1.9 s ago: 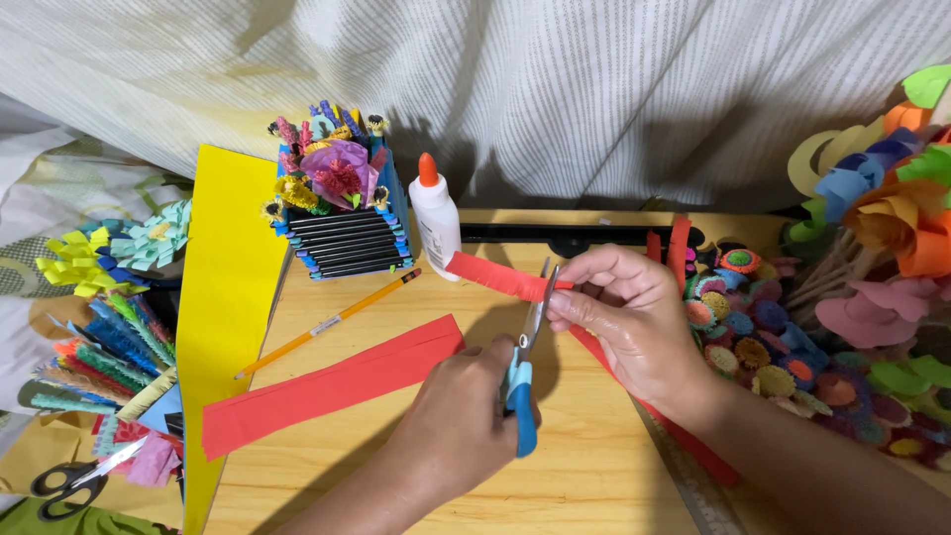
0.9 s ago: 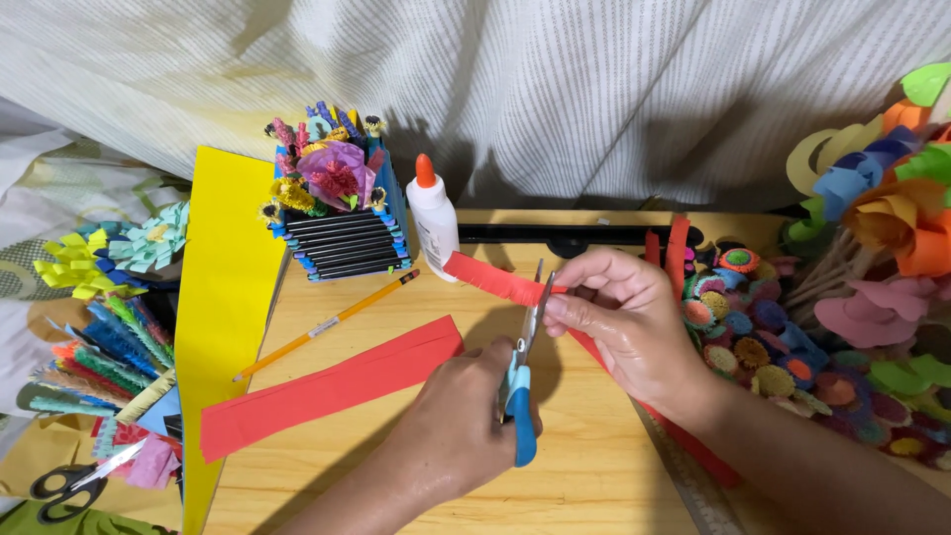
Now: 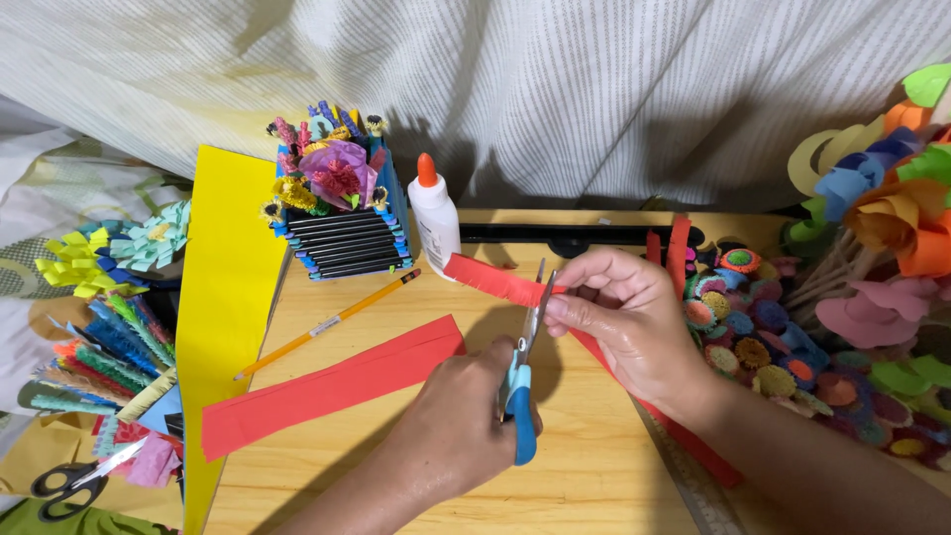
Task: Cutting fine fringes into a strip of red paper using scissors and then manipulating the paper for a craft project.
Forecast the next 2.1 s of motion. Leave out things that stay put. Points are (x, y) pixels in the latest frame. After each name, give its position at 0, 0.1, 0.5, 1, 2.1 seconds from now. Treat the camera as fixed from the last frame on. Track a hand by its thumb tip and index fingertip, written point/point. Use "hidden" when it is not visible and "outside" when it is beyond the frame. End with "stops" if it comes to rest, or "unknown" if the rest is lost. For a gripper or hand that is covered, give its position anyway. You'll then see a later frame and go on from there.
left hand: (519, 421)/(521, 395) (510, 412)/(515, 398) (516, 418)/(524, 396) (514, 417)/(518, 400) (500, 406)/(503, 398)

